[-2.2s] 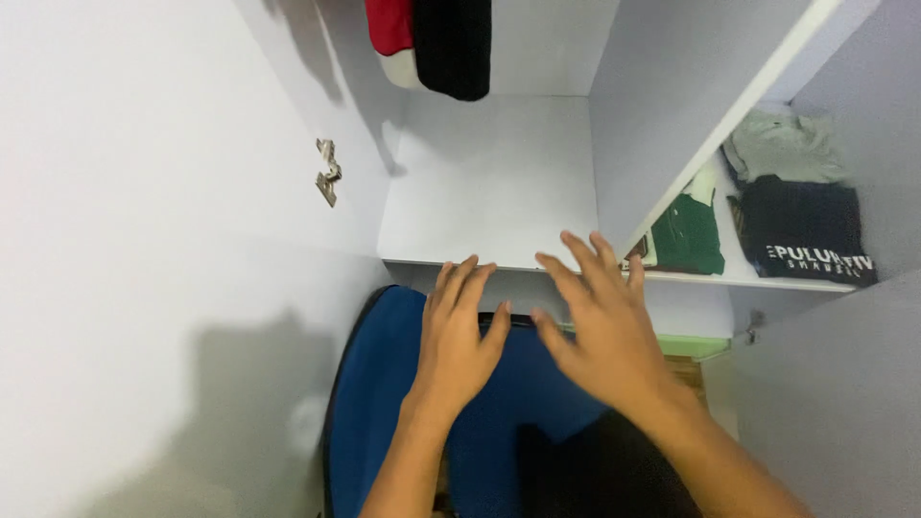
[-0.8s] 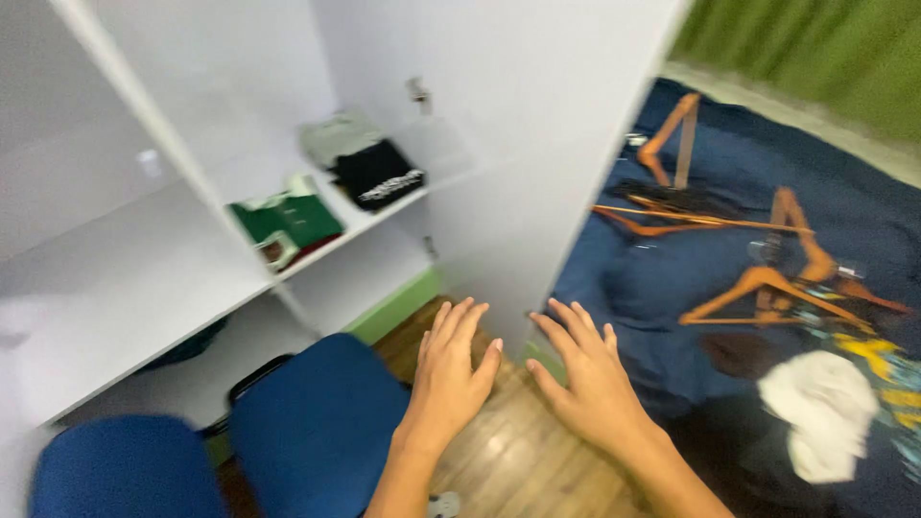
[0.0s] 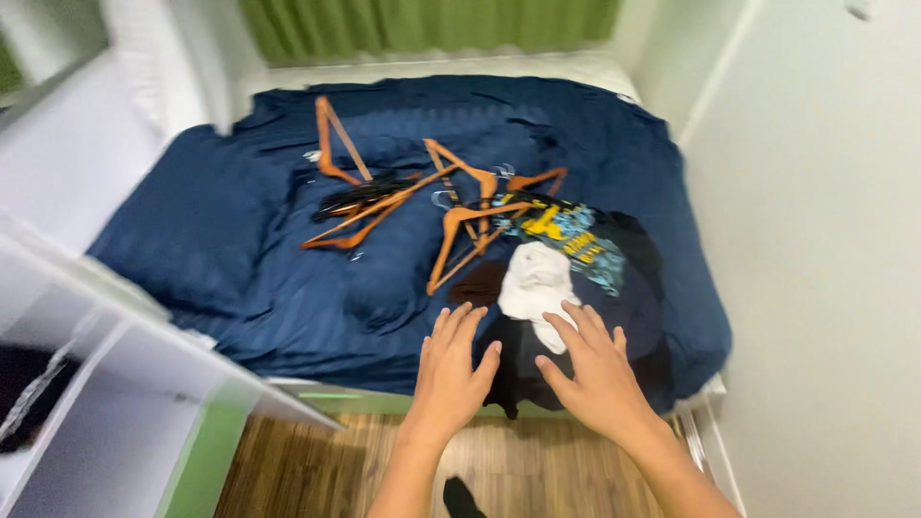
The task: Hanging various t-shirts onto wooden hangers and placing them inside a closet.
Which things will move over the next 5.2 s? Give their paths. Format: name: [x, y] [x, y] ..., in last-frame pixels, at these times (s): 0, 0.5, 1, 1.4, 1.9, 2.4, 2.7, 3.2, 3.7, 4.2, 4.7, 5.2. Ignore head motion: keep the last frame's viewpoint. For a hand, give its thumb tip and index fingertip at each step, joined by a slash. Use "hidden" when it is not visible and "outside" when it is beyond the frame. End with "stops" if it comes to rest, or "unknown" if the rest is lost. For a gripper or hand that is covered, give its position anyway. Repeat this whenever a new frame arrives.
blue and yellow patterned jersey: [568, 235] [568, 235] [568, 235] [568, 235] [568, 235] [561, 211] [568, 222] [557, 249] [557, 247] [567, 244] [570, 247] [564, 257]
left hand: [495, 347]/[481, 309] [531, 276]/[525, 244] [538, 218]/[533, 192] [568, 209]/[560, 189] [562, 245]/[560, 224] [563, 247]/[563, 226] [561, 253]/[561, 248] [555, 307]/[554, 297] [547, 246]/[536, 228] [567, 238]/[567, 237] [558, 234]/[555, 225] [542, 252]/[541, 234]
right hand: [543, 364]/[550, 318] [575, 298]/[590, 262] [572, 234]/[588, 203] [590, 220]/[596, 196] [599, 251]/[601, 225] [590, 256]/[587, 248] [577, 279]/[578, 270] [585, 276]/[588, 261] [589, 269]/[596, 252] [596, 257]/[601, 251] [587, 247]/[597, 230] [578, 279]/[576, 277]

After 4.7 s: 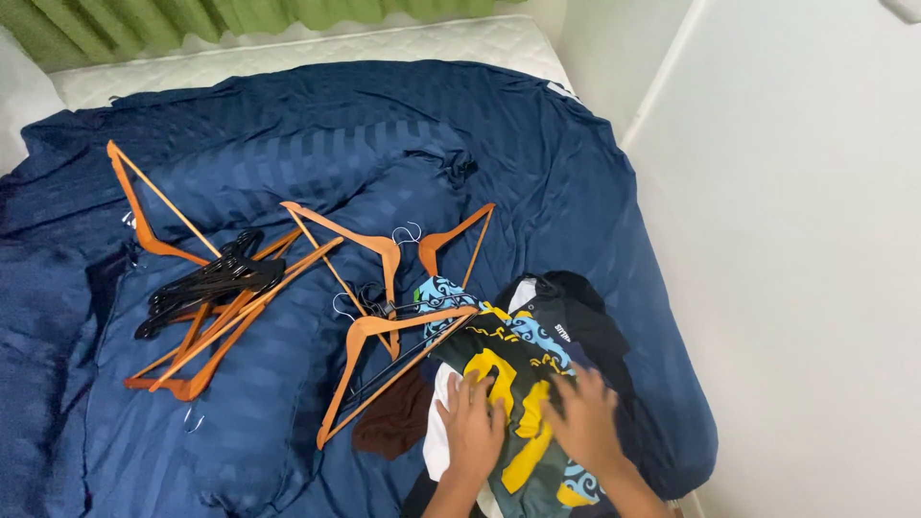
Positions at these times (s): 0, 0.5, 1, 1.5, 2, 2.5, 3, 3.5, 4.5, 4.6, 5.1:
blue and yellow patterned jersey: [521, 396] [514, 410] [514, 437] [504, 441] [501, 447] [419, 489] [427, 476] [435, 433] [436, 440] [437, 445] [439, 464]
wooden hanger: [381, 358] [381, 358] [381, 358] [381, 358] [381, 358] [381, 358] [381, 358] [381, 358] [400, 354] [396, 354] [418, 296]
left hand: [500, 401]/[495, 382] [482, 415]/[477, 383] [488, 500]/[488, 490] [474, 416]/[458, 392] [419, 426]/[413, 431] outside [372, 470]/[365, 454] [364, 431]/[353, 414] [369, 408]/[365, 400] [365, 409]/[363, 399] [386, 377]/[383, 360]
right hand: [545, 405]/[555, 372] [538, 476]/[534, 468] [531, 416]/[535, 391] [543, 455]/[549, 445] [541, 410]/[555, 378] [438, 430]/[435, 415] [441, 417]/[447, 392] [481, 349]/[486, 341] [438, 357]/[449, 344] [445, 358]/[452, 350] [463, 379]/[466, 367]

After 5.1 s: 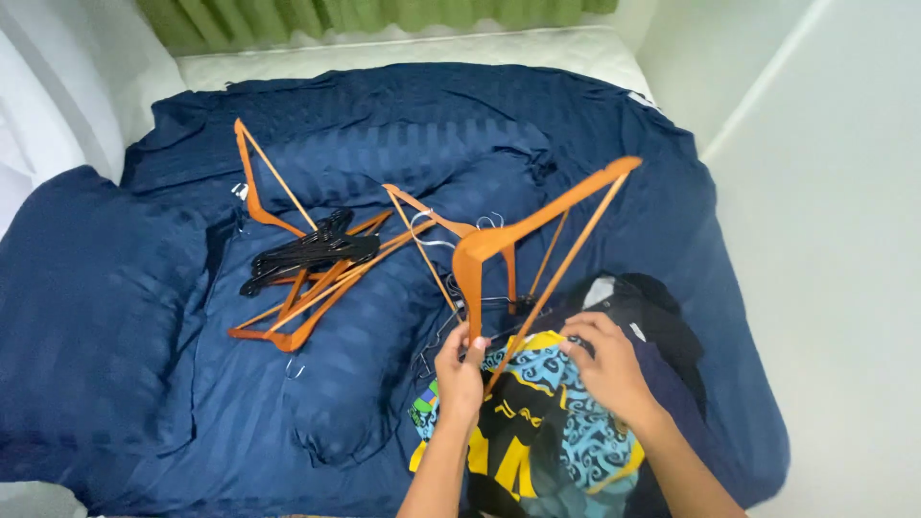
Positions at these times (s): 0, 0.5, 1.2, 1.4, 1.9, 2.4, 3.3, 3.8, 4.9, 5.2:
blue and yellow patterned jersey: [530, 420] [589, 412] [605, 419] [611, 419] [611, 419] [599, 421] [561, 461] [544, 496] [805, 437] [727, 434]
wooden hanger: [521, 263] [613, 270] [627, 283] [642, 322] [652, 340] [648, 340] [552, 324] [536, 335] outside [795, 335]
left hand: [482, 336]/[477, 322] [544, 338]/[539, 323] [549, 342]/[544, 324] [555, 351]/[557, 333] [564, 363]/[543, 338] [567, 416]/[559, 405] [417, 377]/[412, 366] [373, 382]/[368, 378] [751, 299]/[749, 289] [610, 326]/[610, 305]
right hand: [564, 342]/[565, 332] [690, 314]/[701, 307] [643, 354]/[652, 328] [678, 335]/[716, 283] [689, 356]/[694, 350] [686, 354]/[690, 347] [607, 330]/[603, 312] [604, 340]/[602, 320] outside [903, 380]/[896, 358]

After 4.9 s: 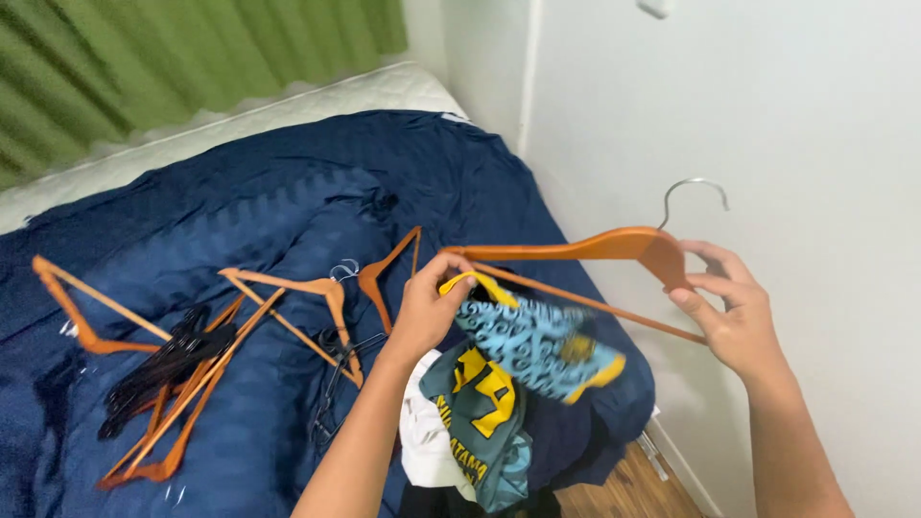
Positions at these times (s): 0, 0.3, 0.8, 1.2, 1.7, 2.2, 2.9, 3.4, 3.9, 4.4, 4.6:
blue and yellow patterned jersey: [504, 374] [468, 395] [408, 438] [409, 435] [412, 429] [410, 429] [428, 431] [424, 429] [422, 438] [395, 462] [390, 460]
wooden hanger: [612, 273] [525, 293] [438, 331] [444, 331] [455, 332] [455, 335] [443, 350] [431, 373] [425, 377] [409, 387] [408, 394]
left hand: [472, 280]/[470, 273] [395, 339]/[390, 322] [322, 390]/[321, 387] [330, 403]/[327, 401] [330, 407]/[327, 410] [323, 407]/[323, 418] [370, 446]/[357, 451] [431, 448]/[430, 463] [424, 464]/[418, 468] outside outside
right hand: [672, 292]/[670, 281] [583, 301]/[578, 287] [490, 328]/[485, 316] [493, 330]/[491, 317] [505, 326]/[502, 313] [504, 330]/[504, 320] [484, 342]/[487, 331] [467, 362]/[468, 351] [459, 366]/[462, 354] [442, 375]/[446, 362] [437, 383]/[438, 368]

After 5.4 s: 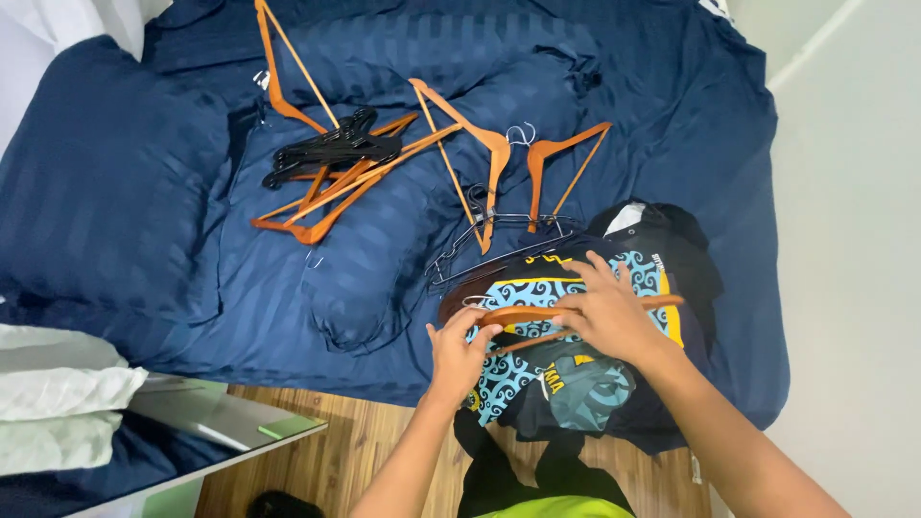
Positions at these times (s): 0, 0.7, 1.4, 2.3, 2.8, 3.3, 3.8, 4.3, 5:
blue and yellow patterned jersey: [564, 360] [543, 337] [557, 329] [553, 327] [558, 337] [598, 352] [643, 359] [681, 354] [693, 368]
wooden hanger: [532, 324] [442, 328] [500, 295] [491, 318] [508, 304] [561, 276] [607, 246] [692, 240] [732, 264]
left hand: [497, 328]/[489, 319] [412, 329]/[408, 319] [462, 299]/[456, 290] [455, 322]/[449, 309] [475, 314]/[472, 305] [532, 276]/[528, 269] [572, 256]/[548, 213] [616, 303]/[597, 288] [575, 278]/[573, 269]
right hand: [556, 325]/[561, 316] [544, 333]/[543, 321] [639, 277]/[642, 272] [604, 278]/[613, 276] [602, 272]/[610, 271] [610, 270]/[623, 263] [676, 268]/[679, 247] [758, 273]/[765, 258] [814, 301]/[811, 276]

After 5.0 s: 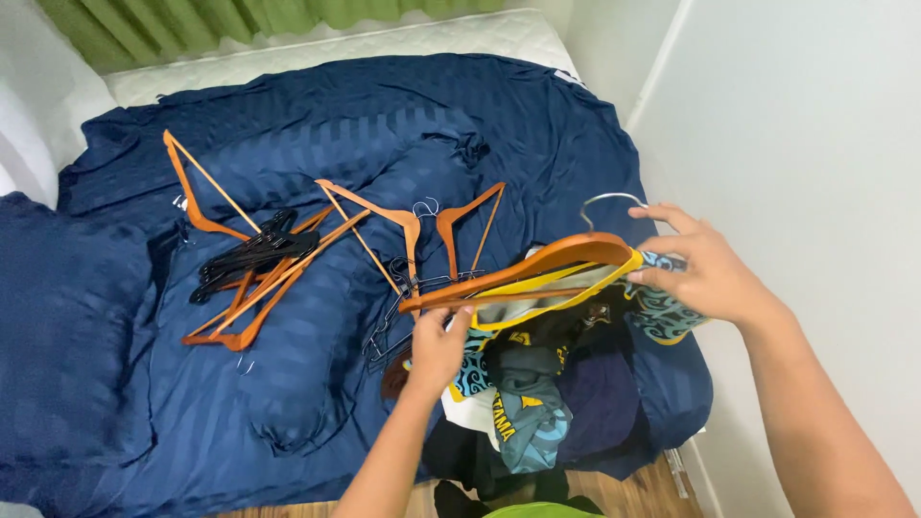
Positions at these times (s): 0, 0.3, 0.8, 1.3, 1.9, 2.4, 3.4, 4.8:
blue and yellow patterned jersey: [540, 353] [524, 360] [508, 366] [496, 367] [503, 371] [505, 370] [524, 368] [503, 365]
wooden hanger: [576, 268] [573, 271] [549, 295] [557, 291] [564, 296] [571, 288] [580, 284] [486, 278]
left hand: [469, 309]/[470, 303] [452, 299]/[458, 299] [411, 281]/[427, 280] [389, 298]/[402, 306] [417, 326]/[413, 334] [428, 328]/[428, 333] [412, 321]/[414, 326] [450, 301]/[447, 289]
right hand: [637, 282]/[631, 263] [622, 300]/[611, 277] [583, 305]/[577, 294] [604, 297]/[596, 280] [625, 294]/[616, 281] [630, 278]/[617, 266] [625, 273]/[615, 258] [534, 284]/[526, 247]

